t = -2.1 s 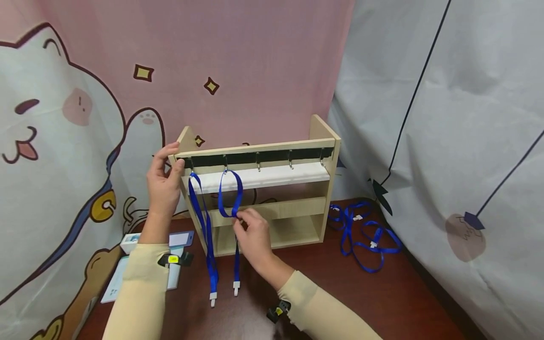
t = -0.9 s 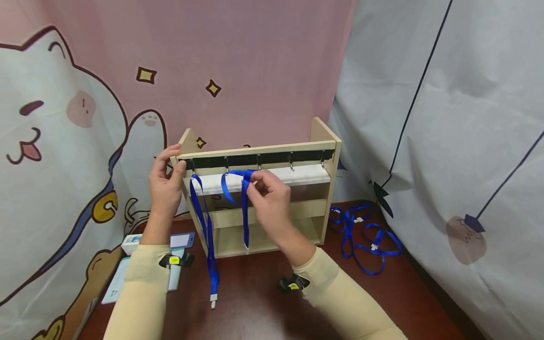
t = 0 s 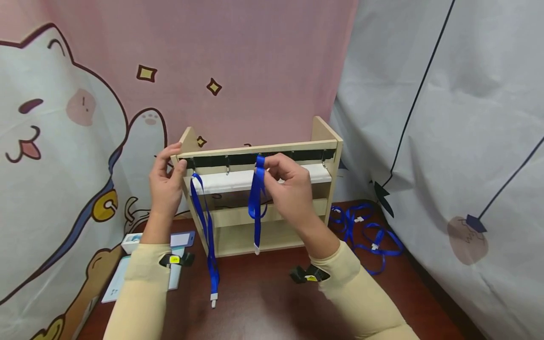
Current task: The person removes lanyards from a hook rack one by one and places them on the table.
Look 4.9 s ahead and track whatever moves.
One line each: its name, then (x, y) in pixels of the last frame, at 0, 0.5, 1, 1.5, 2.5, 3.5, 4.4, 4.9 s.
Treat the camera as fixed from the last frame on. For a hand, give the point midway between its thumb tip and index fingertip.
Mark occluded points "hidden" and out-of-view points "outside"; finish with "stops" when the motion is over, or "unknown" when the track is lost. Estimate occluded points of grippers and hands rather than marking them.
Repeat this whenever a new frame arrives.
blue lanyard with white clip: (256, 196) (294, 205) (313, 209) (325, 219) (320, 252) (314, 260) (318, 260) (318, 260)
right hand: (264, 170) (297, 182) (319, 196) (336, 207) (332, 243) (334, 256) (313, 247) (245, 235)

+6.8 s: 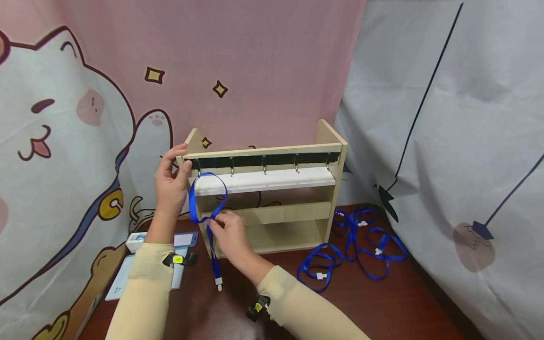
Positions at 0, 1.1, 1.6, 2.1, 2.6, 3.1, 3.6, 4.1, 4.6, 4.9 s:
blue lanyard with white clip: (207, 220) (221, 230) (246, 232) (263, 234) (278, 244) (277, 251) (271, 261) (272, 271) (271, 275) (271, 276)
right hand: (213, 222) (218, 198) (245, 200) (266, 208) (280, 219) (278, 226) (274, 235) (283, 248) (283, 259) (282, 265)

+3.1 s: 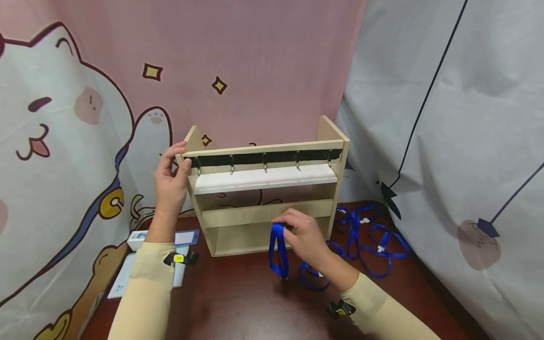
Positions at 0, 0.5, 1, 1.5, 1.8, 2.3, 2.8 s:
blue lanyard with white clip: (278, 250) (272, 260) (274, 269) (273, 273) stops
right hand: (279, 225) (275, 234) (284, 246) (284, 257) (283, 263) (281, 262) (281, 259)

